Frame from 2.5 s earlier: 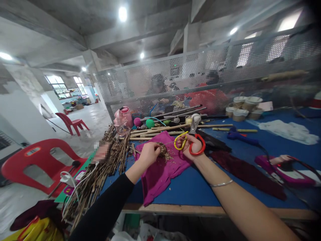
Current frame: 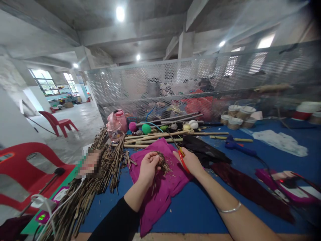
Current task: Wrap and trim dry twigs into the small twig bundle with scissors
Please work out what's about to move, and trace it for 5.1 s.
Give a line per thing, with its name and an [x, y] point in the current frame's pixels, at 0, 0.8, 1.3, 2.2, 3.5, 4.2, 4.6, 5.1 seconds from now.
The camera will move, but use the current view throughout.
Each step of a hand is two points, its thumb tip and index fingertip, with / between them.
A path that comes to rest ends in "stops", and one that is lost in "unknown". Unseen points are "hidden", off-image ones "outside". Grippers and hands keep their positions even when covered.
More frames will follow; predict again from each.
red and yellow handled scissors: [180, 155] [167, 147] [177, 155] [177, 168] [164, 162] stops
thin dry twig: [156, 171] [158, 162] [159, 170] [158, 162] [158, 162] [159, 161] [157, 160] [158, 162]
left hand: [160, 155]/[157, 155] [158, 157]/[159, 160] [161, 163]/[160, 165] [158, 164]/[160, 162] [159, 162]/[161, 162] [162, 159]/[163, 158] [159, 158]/[160, 156] [160, 161]/[161, 161]
right hand: [175, 153]/[181, 157] [160, 154]/[163, 152] [168, 155]/[174, 158] [172, 170]/[181, 179] [160, 171]/[164, 159] [161, 165]/[165, 161] [159, 164]/[163, 156] [159, 169]/[163, 159]

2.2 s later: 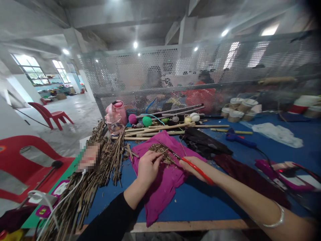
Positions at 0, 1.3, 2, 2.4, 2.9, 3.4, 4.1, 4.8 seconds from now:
red and yellow handled scissors: [183, 161] [168, 154] [169, 152] [168, 151] [168, 153] [169, 154] [167, 152] [167, 155]
left hand: [163, 157]/[165, 154] [164, 155]/[165, 154] [167, 151]/[167, 151] [164, 151]/[164, 148] [165, 154]/[166, 154] [163, 153]/[163, 150] stops
right hand: [179, 162]/[187, 171] [164, 163]/[167, 151] [165, 158]/[169, 153] [163, 157]/[166, 148] [164, 162]/[167, 151] [164, 159]/[168, 155] [162, 161]/[167, 152] [162, 161]/[167, 153]

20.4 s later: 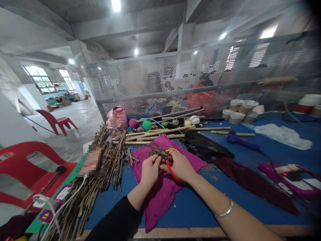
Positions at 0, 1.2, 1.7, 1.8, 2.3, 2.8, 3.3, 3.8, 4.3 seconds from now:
left hand: [162, 157]/[164, 159] [160, 157]/[162, 156] [160, 155]/[161, 152] [159, 155]/[161, 152] [161, 156]/[164, 157] stops

